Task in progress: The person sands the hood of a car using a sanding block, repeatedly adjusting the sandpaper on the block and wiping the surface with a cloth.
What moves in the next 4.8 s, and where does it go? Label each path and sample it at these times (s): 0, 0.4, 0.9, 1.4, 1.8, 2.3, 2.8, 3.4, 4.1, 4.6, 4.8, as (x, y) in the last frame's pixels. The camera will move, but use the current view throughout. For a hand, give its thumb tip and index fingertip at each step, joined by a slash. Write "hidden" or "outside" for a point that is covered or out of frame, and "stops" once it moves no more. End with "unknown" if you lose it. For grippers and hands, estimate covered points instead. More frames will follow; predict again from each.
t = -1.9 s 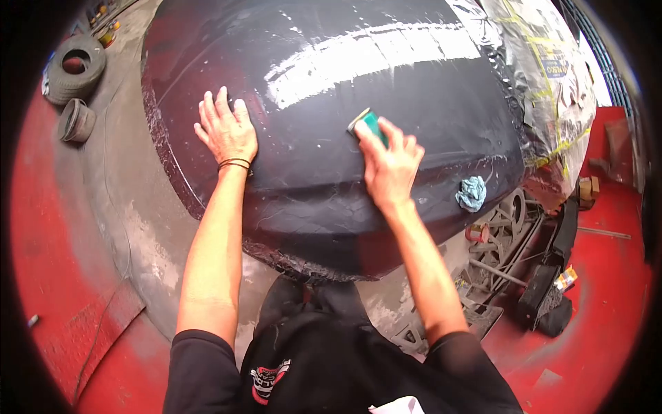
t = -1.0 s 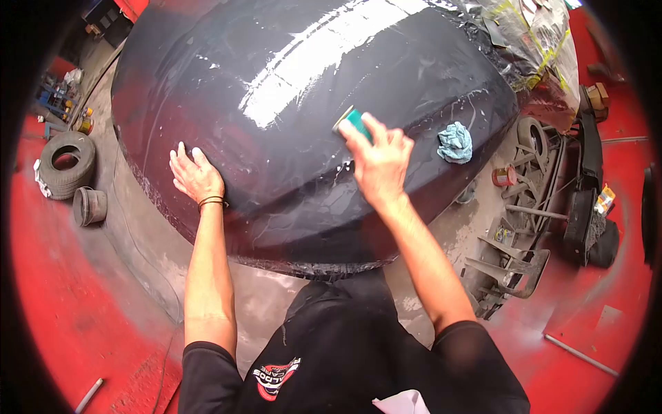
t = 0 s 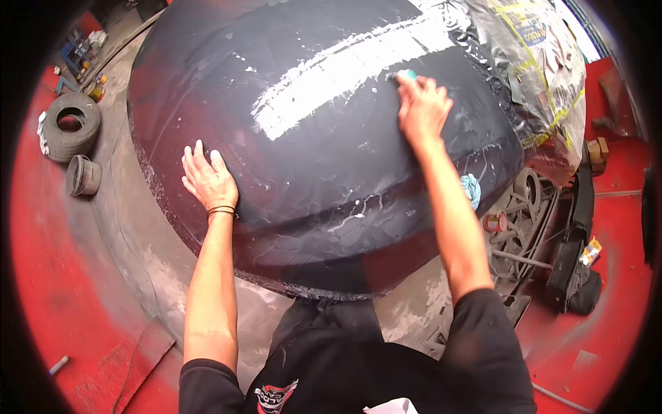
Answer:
teal sanding block: (408, 77) (364, 66) (305, 33) (279, 5) (266, 16) (240, 27) (250, 35) (356, 60) (432, 285) (440, 342) (444, 345)
gray sandpaper sheet: (394, 77) (355, 68) (309, 31) (274, 8) (261, 22) (236, 35) (246, 43) hidden hidden hidden hidden
right hand: (403, 94)/(398, 81) (367, 86)/(357, 72) (312, 48)/(299, 40) (286, 13)/(280, 7) (275, 26)/(264, 20) (252, 35)/(241, 32) (266, 44)/(251, 42) (362, 71)/(352, 60) (407, 376)/(407, 379) (438, 349)/(440, 341) (438, 350)/(439, 343)

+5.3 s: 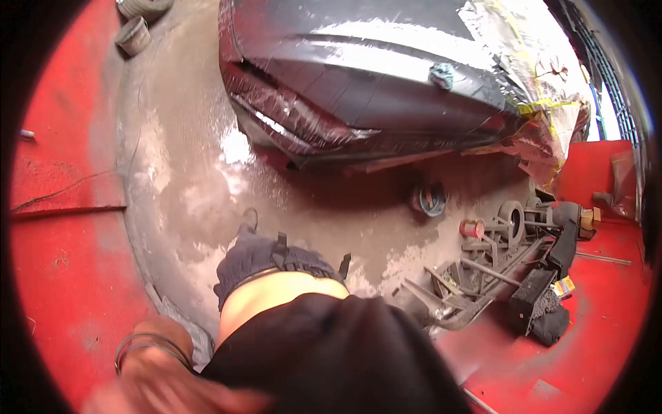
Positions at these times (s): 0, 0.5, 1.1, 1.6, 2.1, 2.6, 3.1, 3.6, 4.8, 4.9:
teal sanding block: (370, 291) (339, 295) (355, 264) (330, 133) (340, 169) (421, 178) (438, 152) (485, 135) (523, 126) (523, 124)
gray sandpaper sheet: hidden hidden hidden (330, 131) (333, 154) (419, 169) (436, 146) (483, 131) (523, 126) (522, 123)
white cloth: (424, 372) (424, 372) (424, 372) (424, 372) (424, 372) (474, 304) (497, 259) (542, 154) (552, 70) (552, 70)
left hand: outside (189, 402)/(229, 409) (166, 211)/(186, 210) (236, 155)/(243, 159) (356, 138)/(372, 153) (427, 162)/(427, 174) (441, 138)/(440, 148) (488, 126)/(482, 129) (522, 120)/(513, 113) (525, 119)/(514, 111)
right hand: (359, 308)/(361, 306) (334, 294)/(338, 289) (351, 266)/(357, 259) (349, 129)/(335, 114) (354, 183)/(351, 146) (531, 370)/(521, 363) (521, 228)/(517, 214) (548, 140)/(547, 137) (528, 126)/(518, 124) (525, 124)/(516, 122)

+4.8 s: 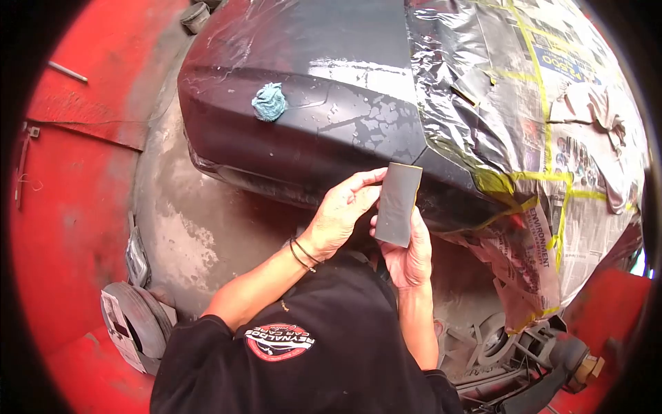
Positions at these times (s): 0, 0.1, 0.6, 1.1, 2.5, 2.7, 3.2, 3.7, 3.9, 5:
teal sanding block: (398, 205) (393, 199) (308, 102) (273, 27) (268, 89) (267, 161) (258, 245) (226, 273) (231, 276) (261, 272)
gray sandpaper sheet: (398, 204) (393, 197) (307, 101) (289, 18) (268, 87) (266, 161) (255, 245) (213, 269) (217, 271) (238, 278)
crumpled light blue cloth: (269, 102) (269, 102) (269, 102) (258, 103) (327, 102) (338, 105) stops
left hand: (379, 188)/(387, 172) (373, 184)/(384, 166) (293, 87)/(311, 79) (280, 31)/(282, 19) (256, 75)/(271, 76) (257, 143)/(264, 142) (226, 221)/(239, 218) (212, 272)/(223, 254) (210, 276)/(222, 254) (223, 271)/(240, 263)
right hand: (416, 210)/(391, 198) (415, 202)/(378, 192) (367, 144)/(350, 144) (254, 109)/(257, 91) (310, 109)/(324, 78) (274, 129)/(293, 89) (263, 237)/(266, 227) (243, 295)/(233, 283) (235, 296)/(235, 279) (247, 283)/(254, 267)

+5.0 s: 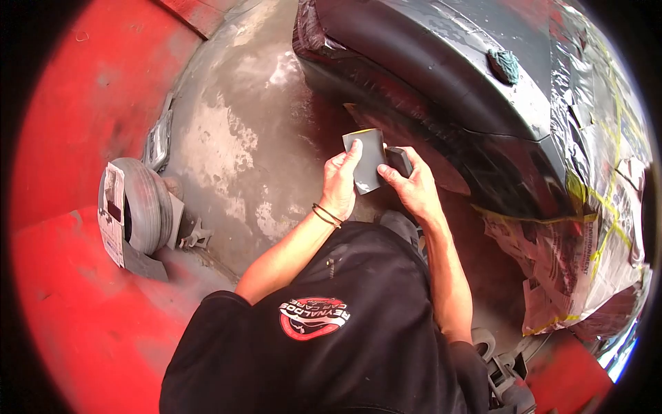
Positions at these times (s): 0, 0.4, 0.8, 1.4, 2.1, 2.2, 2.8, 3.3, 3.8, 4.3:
teal sanding block: (399, 162) (444, 151) (479, 115) (513, 78) (551, 76) (550, 84) (551, 88) (533, 51) (523, 60) (534, 53)
gray sandpaper sheet: (365, 159) (401, 142) (466, 96) (504, 65) (543, 66) (542, 71) (549, 80) (526, 52) (518, 62) (525, 50)
crumpled light blue cloth: (503, 66) (503, 66) (503, 66) (503, 66) (503, 66) (503, 66) (505, 65) (481, 34) (456, 7) outside
left hand: (354, 142)/(374, 144) (387, 121)/(401, 112) (458, 95)/(468, 88) (499, 63)/(506, 67) (541, 67)/(536, 54) (531, 73)/(527, 47) (511, 63)/(521, 53) (565, 74)/(565, 68) outside outside
right hand: (379, 168)/(387, 155) (445, 140)/(434, 135) (470, 123)/(488, 99) (507, 85)/(519, 75) (543, 81)/(552, 76) (543, 86)/(553, 80) (544, 84)/(552, 82) (535, 71)/(538, 61) (531, 71)/(522, 54) (532, 60)/(534, 50)

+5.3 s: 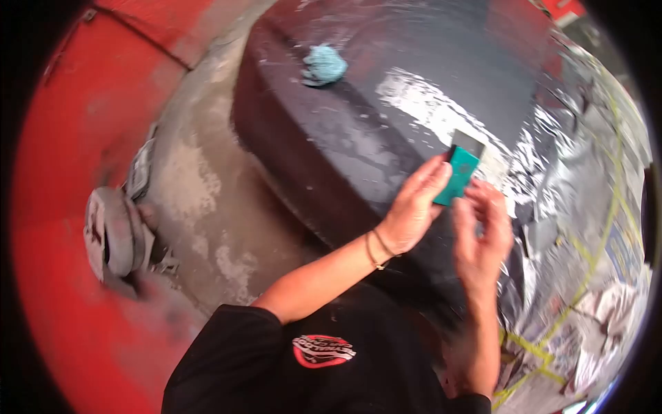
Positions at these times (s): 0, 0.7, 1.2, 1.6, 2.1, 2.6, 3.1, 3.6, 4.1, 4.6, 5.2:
teal sanding block: (456, 176) (460, 180) (463, 195) (463, 188) (470, 177) (467, 173) (469, 144) (509, 86) (512, 47) (451, 21) (395, 77)
gray sandpaper sheet: (468, 144) (463, 152) (436, 181) (461, 169) (464, 178) (468, 180) (474, 139) (507, 82) (509, 45) (447, 20) (391, 72)
crumpled light blue cloth: (324, 65) (324, 65) (324, 65) (324, 65) (324, 65) (330, 58) (391, 55) (351, 21) (327, 5) (328, 3) (297, 48)
left hand: (439, 161)/(458, 155) (440, 169)/(459, 159) (424, 155)/(456, 161) (443, 163)/(466, 159) (462, 169)/(467, 146) (357, 70)/(341, 46) (402, 62)/(407, 47) (493, 70)/(495, 55) (338, 11)/outside (337, 10)/outside (308, 56)/(296, 33)
right hand: (461, 206)/(470, 193) (439, 202)/(466, 178) (457, 220)/(468, 188) (446, 206)/(473, 176) (442, 199)/(473, 171) (469, 187)/(470, 163) (472, 156)/(473, 134) (509, 99)/(510, 87) (513, 55)/(514, 49) (453, 29)/(451, 22) (413, 80)/(390, 70)

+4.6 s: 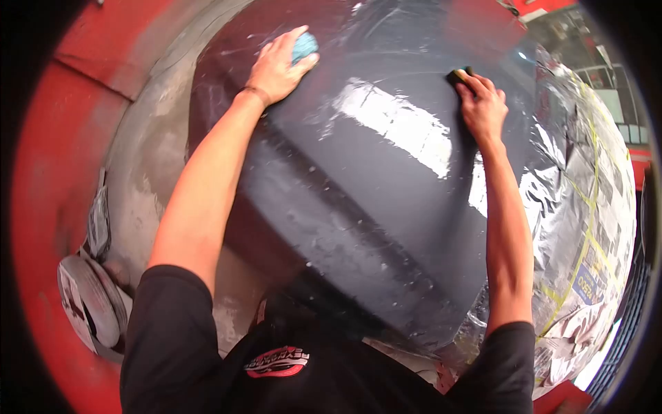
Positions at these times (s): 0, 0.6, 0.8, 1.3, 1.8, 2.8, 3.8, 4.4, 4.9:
teal sanding block: (459, 79) (401, 183) (433, 237) (445, 269) (422, 256) (428, 215) (436, 167) (425, 57) (385, 34)
gray sandpaper sheet: (454, 78) (397, 176) (439, 248) (450, 277) (426, 252) (422, 220) (438, 160) (420, 58) (379, 36)
crumpled light blue cloth: (303, 48) (270, 133) (268, 150) (269, 145) (268, 148) (267, 159) (268, 142) (269, 132) (267, 43)
left hand: (314, 57)/(304, 28) (284, 142)/(264, 108) (280, 158)/(262, 125) (277, 155)/(260, 128) (278, 156)/(270, 136) (280, 156)/(268, 134) (280, 150)/(256, 120) (276, 138)/(262, 105) (279, 51)/(261, 30)
right hand: (460, 92)/(458, 80) (421, 186)/(398, 178) (445, 233)/(425, 234) (453, 262)/(435, 269) (434, 249)/(416, 257) (448, 225)/(431, 225) (456, 181)/(439, 176) (440, 77)/(428, 58) (394, 53)/(385, 40)

